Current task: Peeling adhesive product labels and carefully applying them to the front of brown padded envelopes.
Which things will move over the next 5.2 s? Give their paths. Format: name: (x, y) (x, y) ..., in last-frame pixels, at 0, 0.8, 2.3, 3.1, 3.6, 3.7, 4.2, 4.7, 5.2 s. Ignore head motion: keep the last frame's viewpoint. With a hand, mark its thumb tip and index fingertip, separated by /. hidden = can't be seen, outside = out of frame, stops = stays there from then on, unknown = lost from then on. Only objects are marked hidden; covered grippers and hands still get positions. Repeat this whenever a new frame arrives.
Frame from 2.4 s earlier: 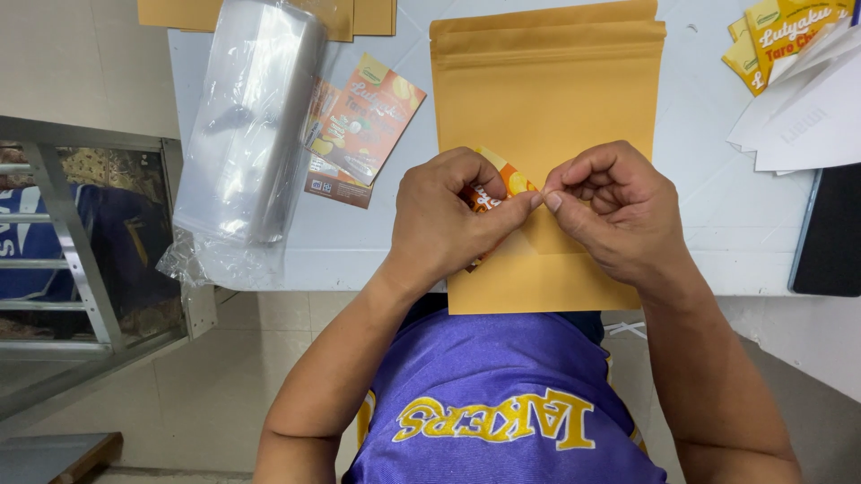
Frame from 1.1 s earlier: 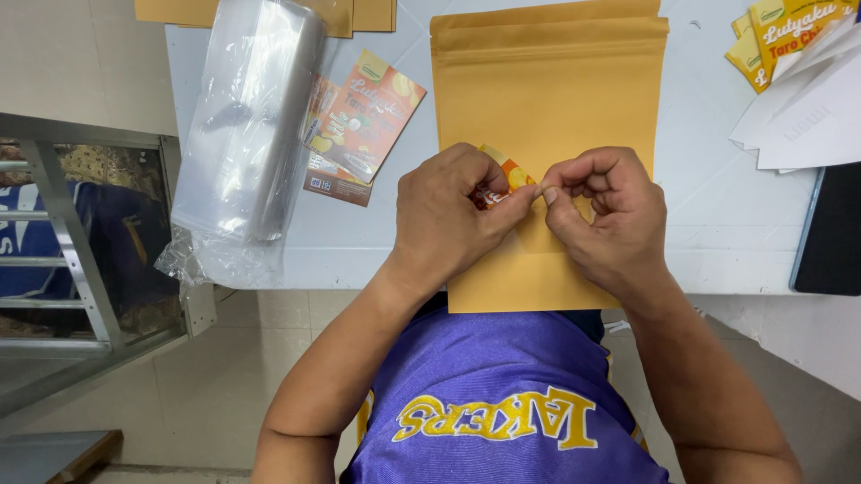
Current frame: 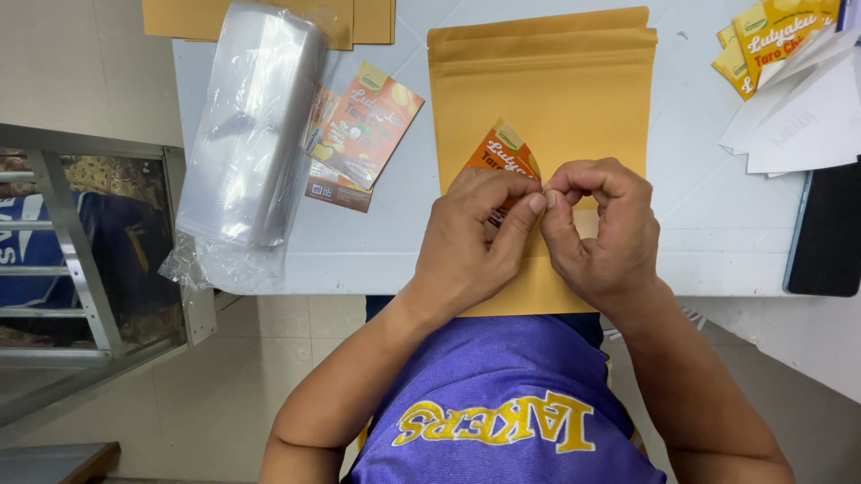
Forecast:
orange Taro Chips front label: (503, 168) (521, 199) (543, 147) (542, 146) (541, 147) (541, 146) (539, 145) (551, 141) (538, 149)
left hand: (538, 198)/(543, 195) (509, 171)/(521, 172) (535, 183)/(525, 155) (533, 181)/(528, 156) (531, 182)/(526, 161) (531, 180)/(526, 160) (533, 181)/(524, 162) (531, 152)/(490, 82) (431, 245)/(432, 160)
right hand: (554, 186)/(577, 174) (535, 227)/(512, 197) (546, 168)/(597, 163) (547, 168)/(595, 162) (544, 136)/(594, 126) (540, 130)/(594, 120) (573, 74)/(610, 87) (567, 96)/(559, 90) (515, 160)/(552, 105)

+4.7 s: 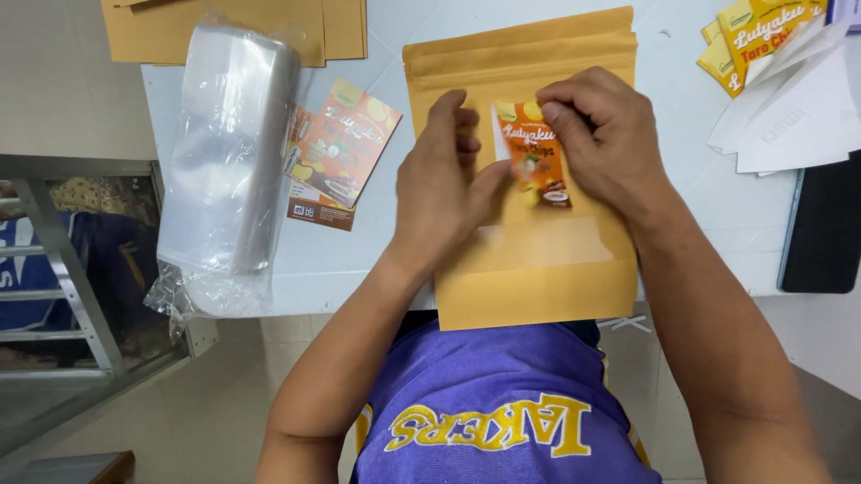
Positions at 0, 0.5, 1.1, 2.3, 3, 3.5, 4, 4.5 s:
white label backing paper: hidden (446, 257) (517, 178) hidden hidden hidden hidden hidden
left hand: (512, 168)/(466, 97) (414, 266)/(411, 181) (497, 188)/(471, 137) (557, 192)/(553, 133) (554, 198)/(526, 118) (514, 332)/(511, 256) (507, 349)/(524, 275) (522, 348)/(527, 299)
right hand: (547, 107)/(538, 101) (498, 172)/(532, 116) (527, 206)/(555, 143) (576, 167)/(579, 138) (574, 172)/(577, 138) (541, 224)/(548, 195) (577, 214)/(590, 183) (621, 197)/(633, 172)

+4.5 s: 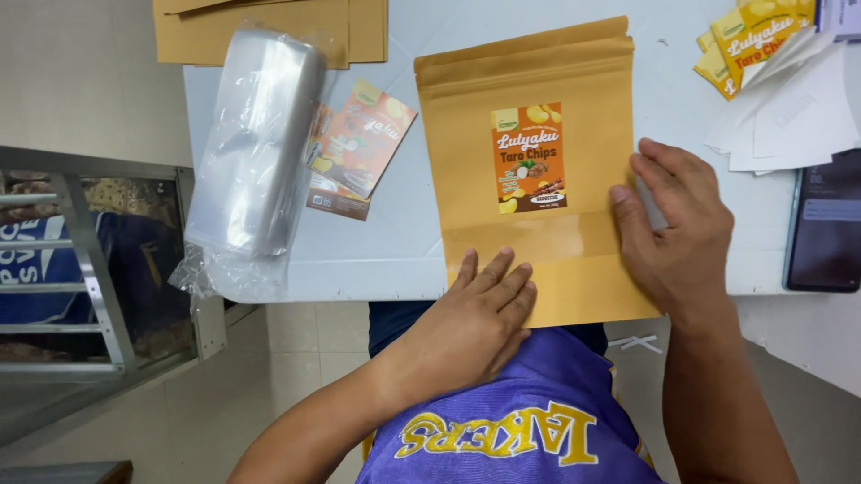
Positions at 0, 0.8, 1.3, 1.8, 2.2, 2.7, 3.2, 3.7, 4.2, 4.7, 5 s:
brown kraft zip pouch: (535, 183) (537, 177) (552, 107) (574, 170) (566, 168) (557, 171) (548, 178) (542, 171) stops
orange nutrition facts label: (344, 179) (344, 179) (344, 179) (344, 179) (385, 219) (395, 214) (413, 179) (496, 224) (494, 233) (493, 221) (497, 220)
left hand: (529, 332)/(534, 286) (505, 299)/(523, 281) (460, 254)/(448, 240) (381, 244)/(373, 227) (387, 273)/(360, 253) (371, 253)/(355, 220) (401, 228)/(383, 199) (509, 211)/(497, 203) (524, 218)/(499, 216) (516, 215)/(496, 212) (519, 212)/(499, 212)
right hand: (624, 183)/(634, 159) (701, 178)/(686, 173) (664, 176)/(658, 158) (665, 175)/(688, 144) (660, 170)/(687, 139) (613, 177)/(639, 136) (578, 202)/(616, 161) (532, 219)/(541, 180) (544, 219)/(563, 192) (538, 221)/(558, 198) (538, 219)/(557, 200)

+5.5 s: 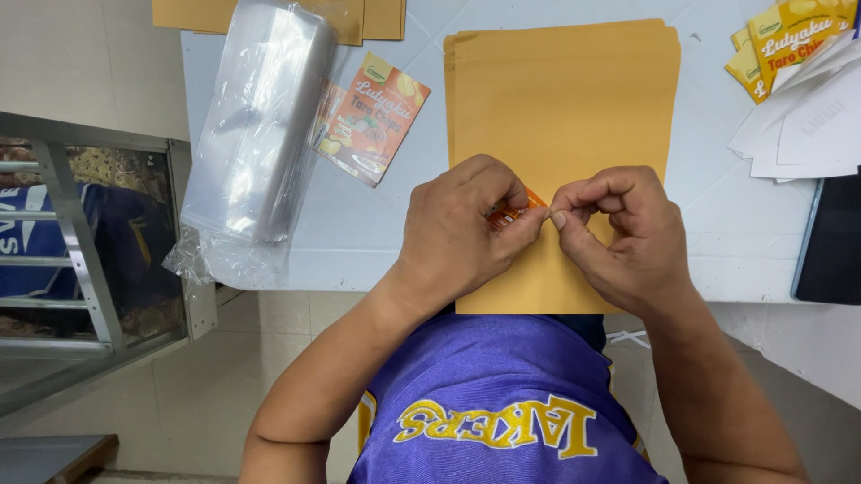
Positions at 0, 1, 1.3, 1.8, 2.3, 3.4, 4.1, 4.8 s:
orange nutrition facts label: (511, 215) (532, 155) (545, 148) (546, 219) (562, 197) (555, 140) stops
left hand: (538, 206)/(517, 210) (559, 199)/(556, 193) (565, 199)/(565, 196) (533, 182)/(537, 192) (559, 164)/(555, 152) (543, 159)/(532, 145) (554, 168)/(537, 143) (554, 174)/(537, 150)
right hand: (557, 215)/(582, 198) (589, 195)/(637, 181) (580, 199)/(621, 196) (586, 183)/(566, 180) (563, 192)/(563, 193) (568, 161)/(603, 150) stops

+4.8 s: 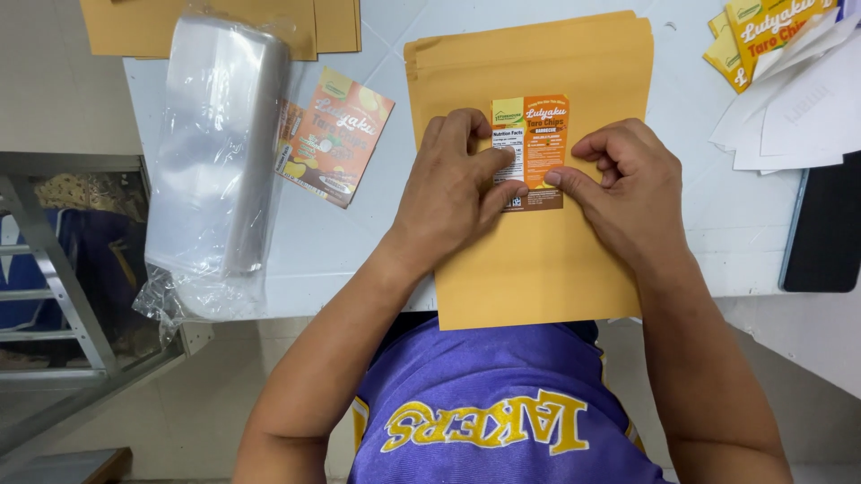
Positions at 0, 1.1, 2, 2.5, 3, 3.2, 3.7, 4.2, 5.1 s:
left hand: (529, 185)/(511, 158) (524, 190)/(511, 163) (517, 185)/(500, 187) (524, 190)/(501, 184) (527, 196)/(504, 181) (526, 196)/(504, 182) (524, 194)/(502, 184) (477, 165)/(485, 128) (394, 268)/(360, 212)
right hand: (548, 170)/(580, 153) (551, 176)/(577, 153) (551, 180)/(570, 153) (550, 182)/(572, 152) (549, 182)/(572, 153) (550, 182)/(573, 151) (531, 124)/(583, 104) (556, 117)/(546, 111) (497, 205)/(539, 131)

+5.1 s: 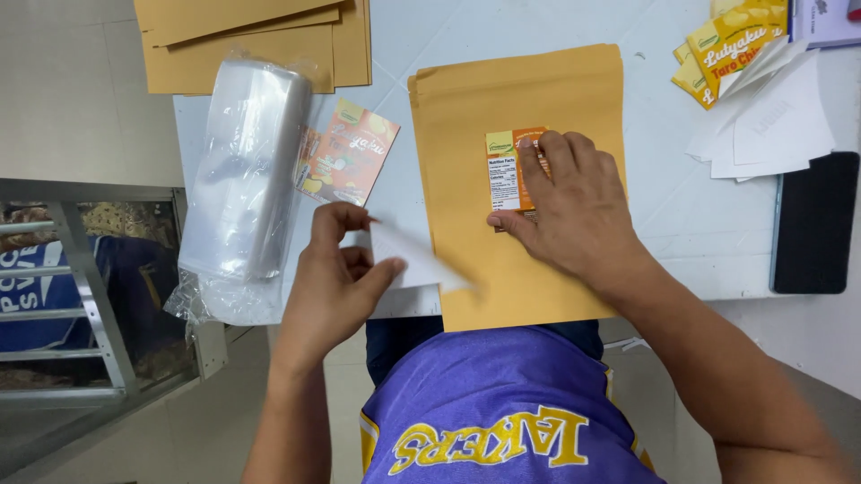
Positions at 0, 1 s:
white label backing paper: (410, 261) (819, 110)
left hand: (398, 267)/(368, 217) (539, 341)/(550, 266)
right hand: (491, 213)/(527, 147) (682, 164)/(701, 141)

